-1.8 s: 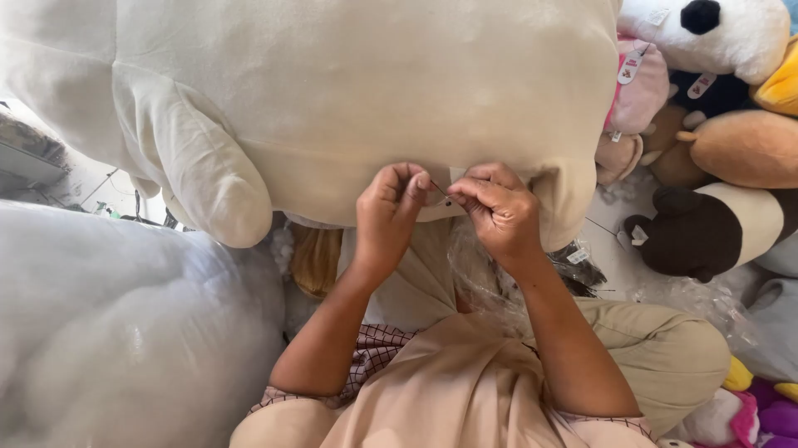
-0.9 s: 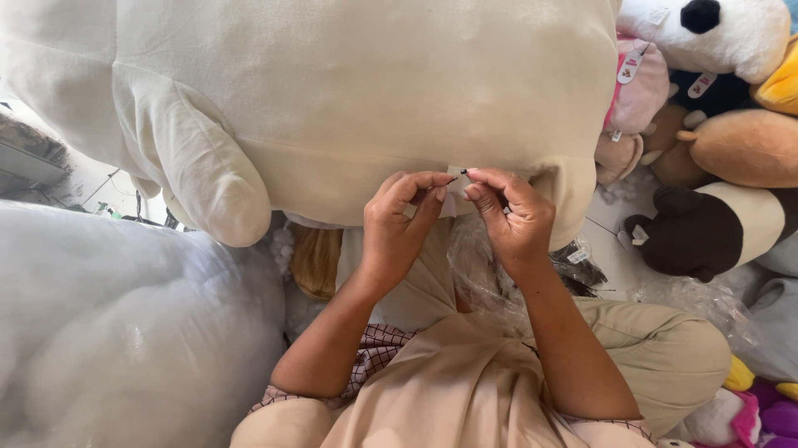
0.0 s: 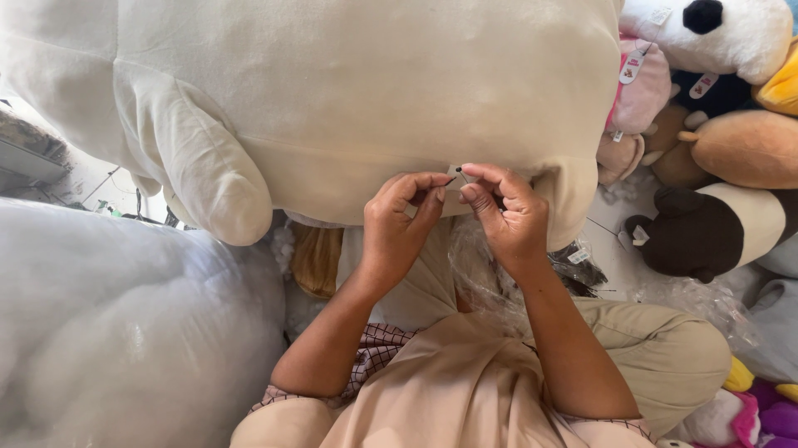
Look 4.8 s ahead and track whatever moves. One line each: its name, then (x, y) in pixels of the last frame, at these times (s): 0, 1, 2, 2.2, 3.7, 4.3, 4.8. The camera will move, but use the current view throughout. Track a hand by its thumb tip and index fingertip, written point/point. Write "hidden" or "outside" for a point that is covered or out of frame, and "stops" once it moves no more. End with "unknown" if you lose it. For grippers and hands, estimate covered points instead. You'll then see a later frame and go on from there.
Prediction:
black tag string loop: (453, 177) (453, 180) (455, 182) (455, 182) (458, 185) (452, 180) (445, 198)
left hand: (440, 188)/(445, 179) (442, 188)/(441, 161) (446, 185)/(436, 159) (446, 185)/(433, 160) (452, 184)/(451, 185) (444, 180)/(446, 181) (270, 211)/(263, 190)
right hand: (463, 182)/(463, 168) (467, 180)/(463, 171) (466, 185)/(465, 185) (462, 180)/(462, 182) (456, 180)/(460, 184) (449, 176)/(455, 182) (574, 79)/(645, 27)

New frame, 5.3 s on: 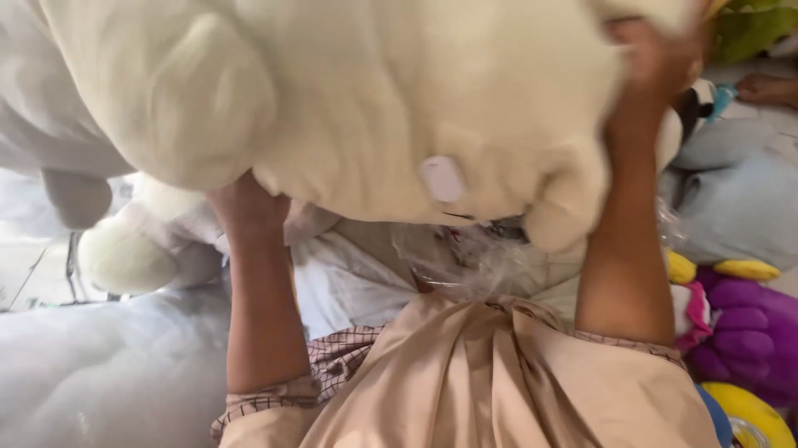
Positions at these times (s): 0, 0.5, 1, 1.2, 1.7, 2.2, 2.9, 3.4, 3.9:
large cream plush bear: (362, 87) outside outside outside outside outside stops
white oval hang tag: (443, 179) (781, 339) (716, 154) (716, 171) (733, 198) hidden hidden hidden hidden
black tag string loop: (456, 214) (765, 341) hidden hidden hidden hidden hidden hidden hidden
white and pink bunny plush with purple base: (736, 326) (736, 326) (736, 326) (736, 326) (736, 326) (736, 326) outside outside outside
left hand: (393, 115)/(368, 100) (717, 107)/(709, 58) (682, 184)/(696, 178) (705, 240)/(708, 242) (612, 252)/(630, 244) (616, 295)/(629, 297) (610, 342)/(634, 341) (674, 367)/(696, 306) (741, 391)/(779, 332)
right hand: (630, 34)/(611, 33) outside outside outside outside (686, 373)/(761, 383) (726, 353)/(763, 356) outside outside

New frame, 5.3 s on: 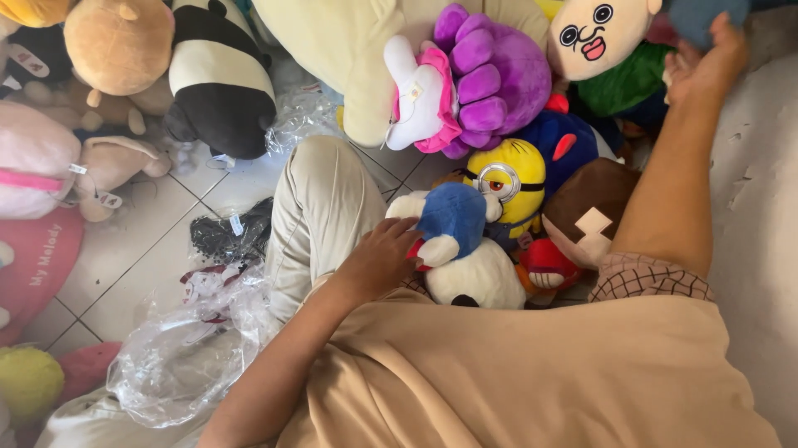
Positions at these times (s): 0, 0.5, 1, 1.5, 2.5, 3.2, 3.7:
fuzzy blue-grey plush: (707, 15) (714, 39) (342, 34) (371, 54) (425, 87) (456, 88) (455, 86)
crumpled clear plastic wrapper: hidden hidden (759, 61) (759, 61) hidden (593, 161) (609, 98)
left hand: (415, 264)/(422, 233) (415, 257)/(423, 229) (242, 146)/(279, 118) (363, 190)/(364, 164) (356, 189)/(358, 169) (370, 203)/(353, 157) (394, 224)/(386, 194)
right hand: (723, 23)/(715, 20) outside (284, 177)/(294, 175) (620, 45)/(615, 26) (549, 4)/(548, 16) (448, 205)/(448, 202) (522, 116)/(550, 83)

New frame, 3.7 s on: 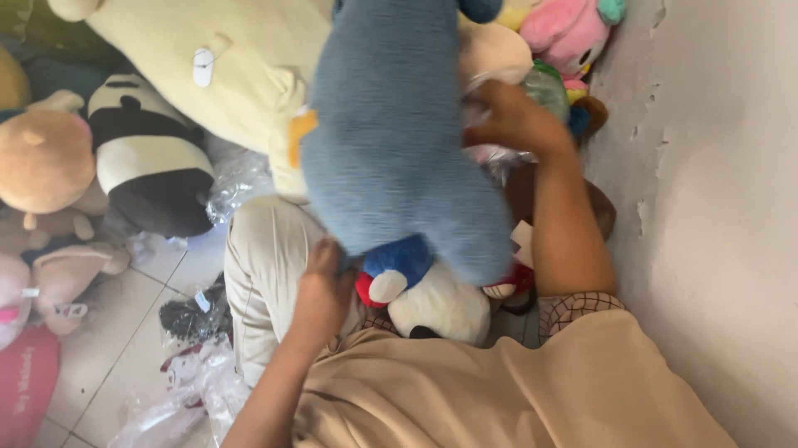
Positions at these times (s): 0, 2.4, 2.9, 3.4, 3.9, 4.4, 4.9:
left hand: (360, 267)/(346, 241) outside outside outside outside outside outside

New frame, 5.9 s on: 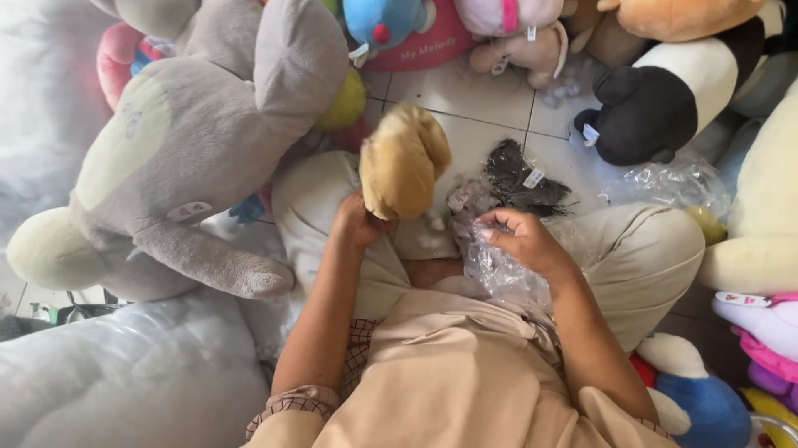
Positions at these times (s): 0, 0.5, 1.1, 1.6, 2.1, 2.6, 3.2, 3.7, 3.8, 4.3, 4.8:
tan round plush piece: (401, 159) (395, 121) stops
clear plastic bag of tags: (493, 249) (517, 238) (466, 232) (485, 197) (479, 186) (486, 196) (480, 214) (487, 206) (495, 202) (470, 213) (501, 202)
left hand: (356, 164)/(374, 175) (409, 210)/(425, 212) (430, 215)/(436, 212) (431, 184)/(429, 174) (436, 191)/(434, 182) (463, 198)/(465, 204) (488, 225)/(487, 180) (463, 232)/(453, 196) (453, 218)/(455, 190) (399, 183)/(412, 180) (471, 244)/(459, 212)
right hand: (484, 239)/(479, 226) (530, 213)/(520, 211) (513, 245)/(512, 183) (524, 194)/(533, 187) (505, 194)/(527, 189) (537, 180)/(538, 176) (521, 186)/(527, 181) (542, 191)/(539, 192) (557, 179)/(552, 180) (519, 226)/(510, 216) (580, 162)/(571, 171)

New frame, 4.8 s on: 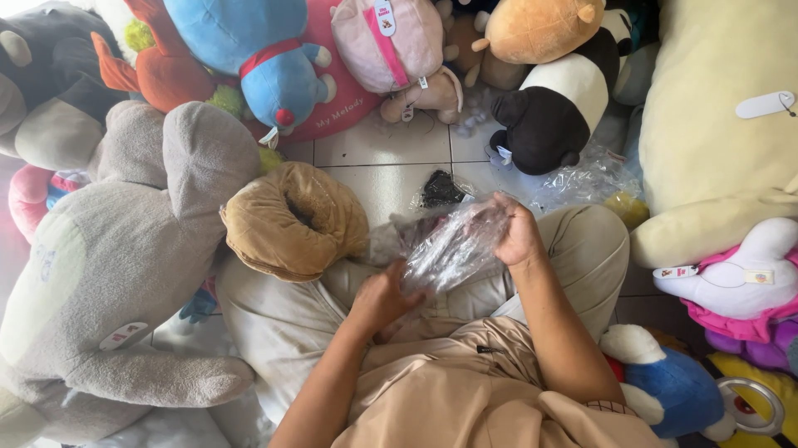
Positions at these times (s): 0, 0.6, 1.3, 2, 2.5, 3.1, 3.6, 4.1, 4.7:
clear plastic bag of tags: (439, 246) (418, 266) (420, 242) (419, 235) (415, 233) (414, 243) (425, 235) stops
white oval tag with red print: hidden hidden hidden hidden hidden (404, 238) (406, 248) (414, 255) (405, 259)
left hand: (422, 295)/(404, 265) (345, 253)/(354, 253) (366, 250)/(371, 247) (384, 267)/(350, 241) (383, 251)/(384, 244) (375, 270)/(374, 255) (398, 256)/(394, 258) (402, 260)/(402, 264) (409, 264)/(397, 263)
right hand: (498, 191)/(493, 202) (462, 262)/(453, 241) (452, 181)/(453, 196) (421, 246)/(419, 216) (414, 249)/(414, 245) (417, 246)/(416, 243) (419, 244)/(418, 242) (422, 235)/(421, 236) (407, 252)/(412, 258)

